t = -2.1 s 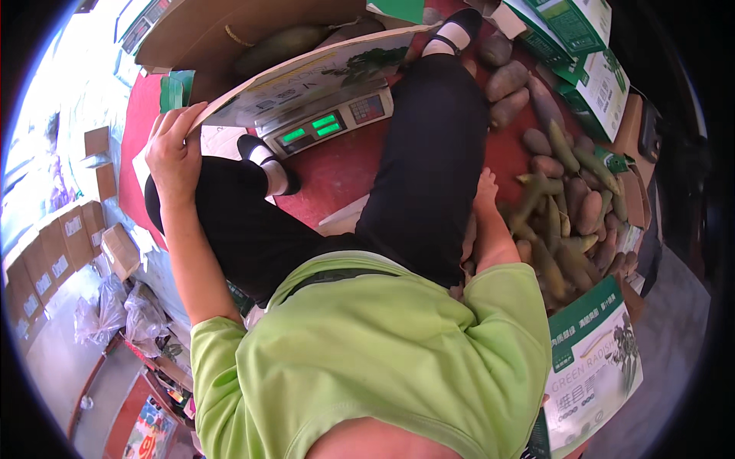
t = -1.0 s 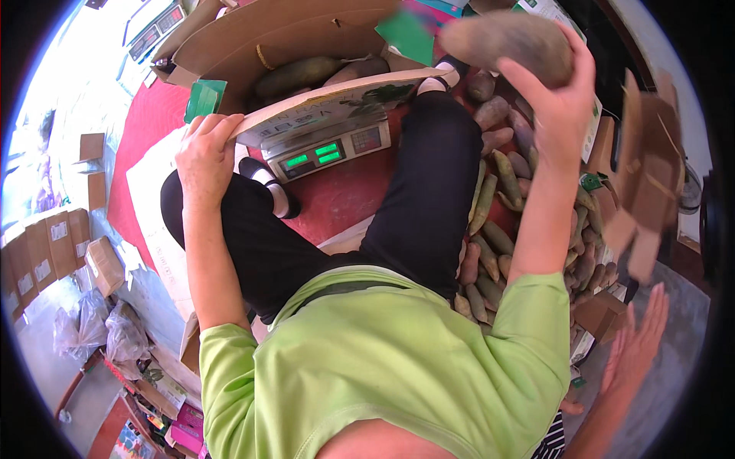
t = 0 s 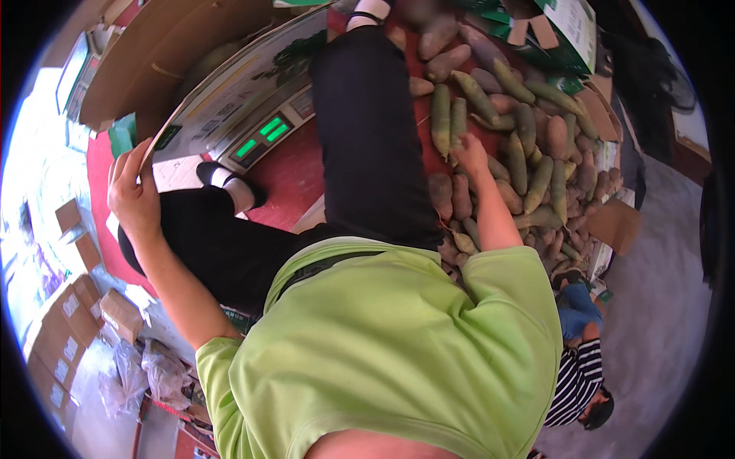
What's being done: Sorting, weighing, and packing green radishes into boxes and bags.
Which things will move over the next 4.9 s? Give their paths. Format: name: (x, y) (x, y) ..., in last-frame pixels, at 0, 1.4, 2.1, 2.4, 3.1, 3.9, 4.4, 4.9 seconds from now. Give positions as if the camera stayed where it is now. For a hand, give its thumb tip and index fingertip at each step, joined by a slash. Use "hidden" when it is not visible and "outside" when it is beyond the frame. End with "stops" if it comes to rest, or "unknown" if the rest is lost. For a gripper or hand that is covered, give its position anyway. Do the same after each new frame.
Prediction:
green and white cardboard box with flaps: (207, 75) (201, 90) (189, 90) (186, 82) (181, 91) (229, 61) (212, 56) (148, 88)
tapered reddish-brown radish: hidden (468, 103) outside outside hidden hidden (282, 51) (282, 51)
left hand: (145, 157)/(147, 140) (154, 149)/(149, 137) (145, 147)/(123, 134) (150, 147)/(131, 136) (133, 151)/(110, 144) (79, 167)/(76, 159) (119, 139)/(135, 137) (96, 192)/(114, 175)
right hand: (450, 149)/(459, 135) (460, 114)/(489, 89) outside unknown

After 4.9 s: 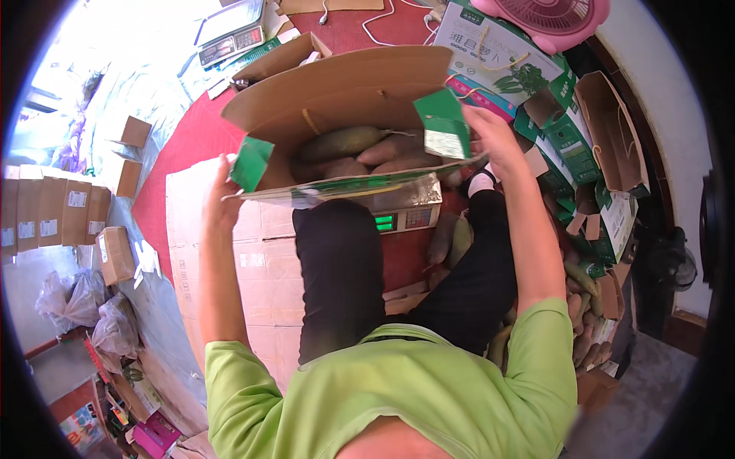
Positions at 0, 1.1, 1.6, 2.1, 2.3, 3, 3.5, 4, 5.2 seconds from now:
green and white cardboard box with flaps: (350, 132) (240, 372) (293, 354) stops
brown-lined paper bag with yellow handles: (612, 132) (612, 132) (612, 132) (612, 132) (614, 140) (606, 149) (599, 162) (435, 144) (398, 161)
left hand: (221, 158)/(242, 159) (171, 341)/(185, 339) (142, 304)/(147, 296) (214, 196)/(214, 177) (361, 175)/(371, 149) (386, 189)/(392, 170) (383, 192)/(393, 156) (362, 202)/(381, 175) (355, 205)/(353, 199)
right hand: (465, 106)/(455, 109) (255, 346)/(256, 335) (278, 210)/(271, 197) (581, 173)/(591, 167) (603, 188)/(615, 184) (619, 200)/(628, 193) (666, 236)/(669, 224) (554, 141)/(546, 124) (505, 167)/(504, 146)

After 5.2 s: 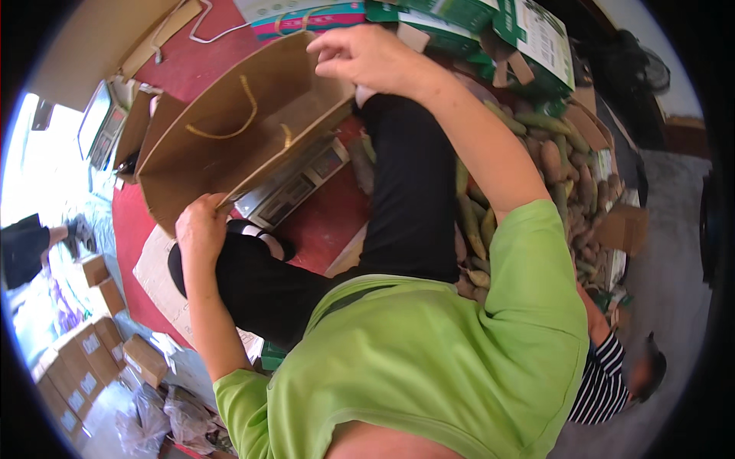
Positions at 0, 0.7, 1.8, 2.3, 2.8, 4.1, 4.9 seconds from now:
brown-lined paper bag with yellow handles: (247, 138) (255, 131) (249, 138) (242, 155) (246, 140) stops
short reddish-brown radish: hidden (423, 185) (446, 111) (251, 79) hidden (244, 160) (244, 160)
green radish: hidden (506, 231) hidden hidden hidden (490, 223) (316, 46)
right hand: (322, 71)/(314, 52) (437, 203)/(442, 193) (438, 123)/(452, 104) (267, 100)/(247, 56) (306, 108)/(294, 92) (487, 226)/(504, 210) (294, 60)/(288, 19)

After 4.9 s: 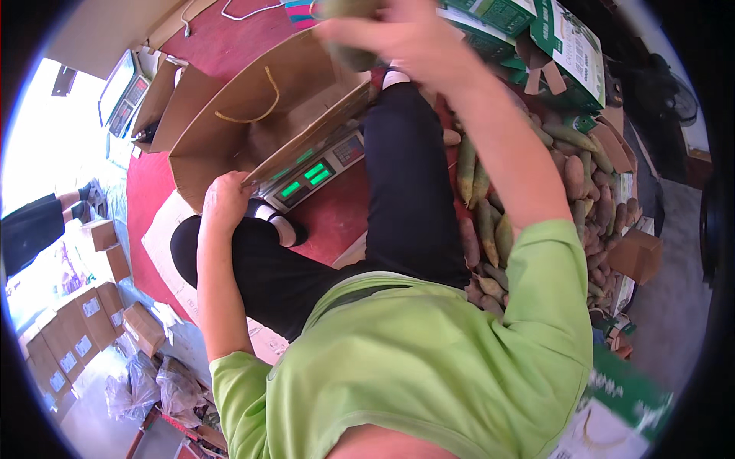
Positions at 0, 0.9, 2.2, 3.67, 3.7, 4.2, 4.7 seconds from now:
green radish: (350, 29) (301, 122) stops
long reddish-brown radish: hidden (451, 187) (466, 140) hidden hidden hidden (320, 121)
thick green radish with long root: (422, 160) (422, 160) (422, 160) (422, 160) (422, 160) (435, 153) (445, 148)
right hand: (327, 38)/outside (442, 70)/(442, 56) (466, 140)/(477, 130) (441, 99)/(444, 91) (440, 113)/(444, 106) (394, 159)/(402, 133) (431, 161)/(446, 144)

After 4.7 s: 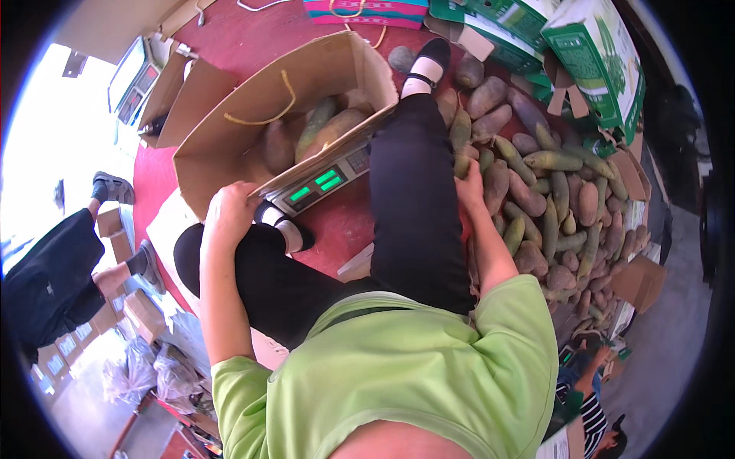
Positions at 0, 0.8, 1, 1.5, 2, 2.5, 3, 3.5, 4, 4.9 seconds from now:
thick green radish with long root: (463, 164) (336, 62) (269, 100) (251, 137) stops
long green radish: (494, 191) (494, 191) (494, 191) (494, 191) (494, 191) (483, 168) (474, 151) (488, 87) (320, 97) (320, 102)
left hand: (256, 199)/(257, 193) (259, 195)/(263, 188) (258, 195)/(261, 187) (255, 196)/(256, 190) (255, 198)/(253, 192) (256, 200)/(257, 191) (257, 196)/(256, 193) (258, 192)/(261, 185) (260, 193)/(258, 185) (256, 193)/(257, 178)
right hand: (447, 175)/(464, 158) (340, 67)/(351, 20) (260, 94)/(271, 75) (398, 83)/(384, 71) (472, 159)/(473, 157) (451, 135)/(472, 138) (481, 150)/(478, 152) (532, 114)/(523, 91) (341, 79)/(333, 64) (508, 172)/(523, 167)

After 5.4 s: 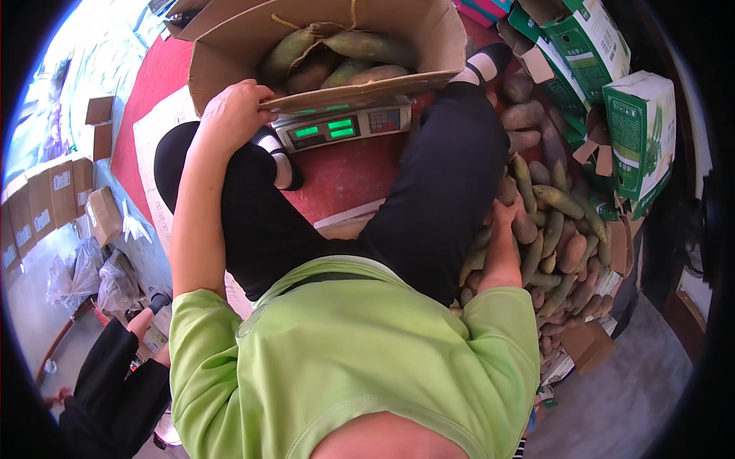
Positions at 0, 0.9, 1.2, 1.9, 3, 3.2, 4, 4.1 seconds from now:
brown-lined paper bag with yellow handles: (327, 55) (319, 51) (306, 56) (316, 57) stops
oval reddish-brown radish: (505, 190) (550, 48) (339, 5) (253, 79) stops
slender pale green radish: hidden hidden hidden hidden hidden hidden (523, 116) (526, 88)
right hand: (490, 196)/(513, 196) (535, 74)/(581, 42) (361, 38)/outside (429, 27)/(430, 5) (464, 195)/(462, 199) (461, 187)/(459, 193) (540, 153)/(532, 150) (551, 132)/(541, 124)

